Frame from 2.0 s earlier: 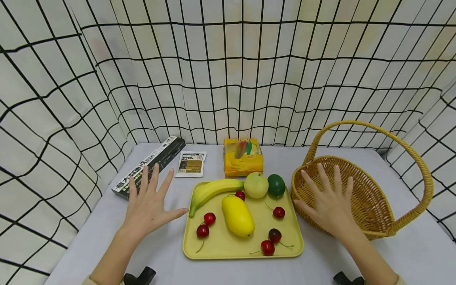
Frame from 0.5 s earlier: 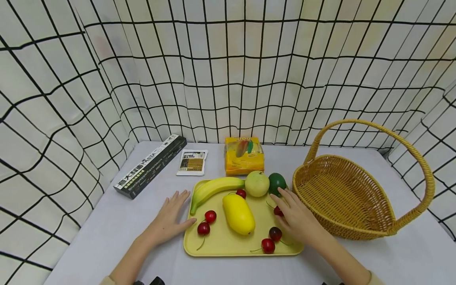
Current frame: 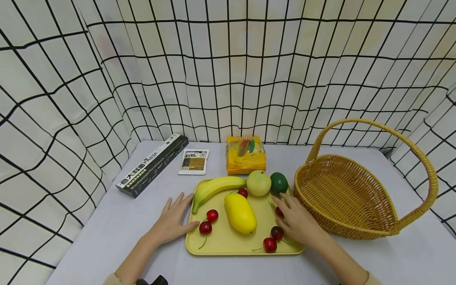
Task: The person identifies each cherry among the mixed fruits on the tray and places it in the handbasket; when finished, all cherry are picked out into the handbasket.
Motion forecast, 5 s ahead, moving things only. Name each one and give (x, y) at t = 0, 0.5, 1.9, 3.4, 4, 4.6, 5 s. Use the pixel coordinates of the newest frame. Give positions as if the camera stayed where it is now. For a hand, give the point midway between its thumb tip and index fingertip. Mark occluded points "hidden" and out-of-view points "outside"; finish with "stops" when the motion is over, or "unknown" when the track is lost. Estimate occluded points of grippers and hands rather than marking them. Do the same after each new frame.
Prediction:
red cherry: (279, 212) (279, 212) (280, 211) (279, 204) (302, 192) (316, 189) (321, 196)
right hand: (265, 206) (267, 209) (268, 210) (267, 203) (290, 192) (303, 189) (309, 196)

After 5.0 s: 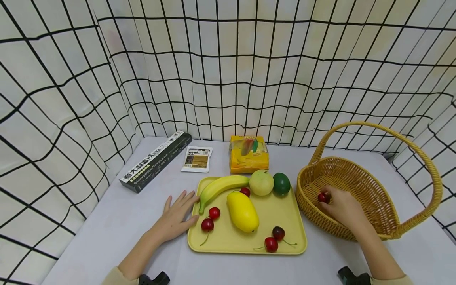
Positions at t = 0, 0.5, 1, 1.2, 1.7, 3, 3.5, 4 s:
right hand: (311, 197) (309, 203) (309, 203) (309, 203) (309, 202) (289, 195) (274, 210) (269, 224)

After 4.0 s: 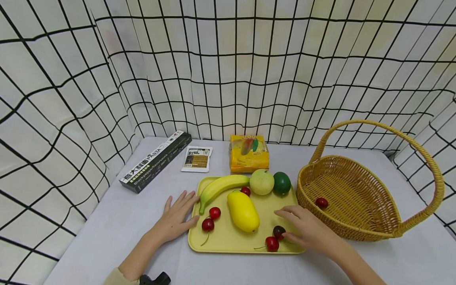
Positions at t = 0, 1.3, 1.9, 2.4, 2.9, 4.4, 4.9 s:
dark red cherry: (279, 232) (282, 236) (283, 235) (283, 233) (281, 233) (312, 210) (327, 199)
right hand: (270, 223) (267, 237) (268, 236) (268, 233) (265, 232) (296, 210) (311, 198)

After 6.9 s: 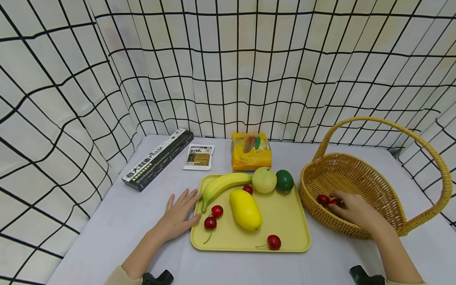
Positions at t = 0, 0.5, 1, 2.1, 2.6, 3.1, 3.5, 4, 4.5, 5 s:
right hand: (319, 201) (319, 200) (320, 198) (304, 199) (288, 210) (275, 227) (269, 241) (265, 244) stops

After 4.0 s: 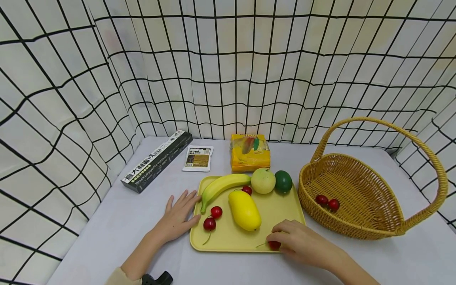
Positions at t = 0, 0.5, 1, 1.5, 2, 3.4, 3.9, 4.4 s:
bright red cherry: (274, 244) (274, 243) (275, 242) (274, 239) (274, 236) (298, 205) (309, 195) (314, 191)
right hand: (265, 245) (264, 243) (265, 242) (264, 240) (262, 237) (288, 207) (297, 196) (302, 191)

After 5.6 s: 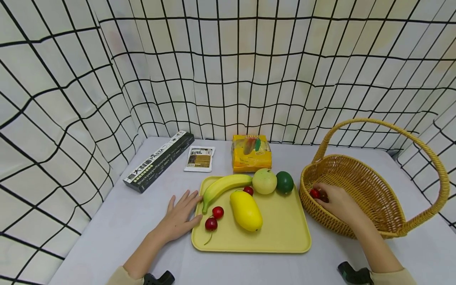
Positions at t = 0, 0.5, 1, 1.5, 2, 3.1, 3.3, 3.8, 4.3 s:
right hand: (304, 194) (305, 197) (306, 198) (305, 197) (305, 193) (301, 186) (295, 186) (275, 190) (257, 196)

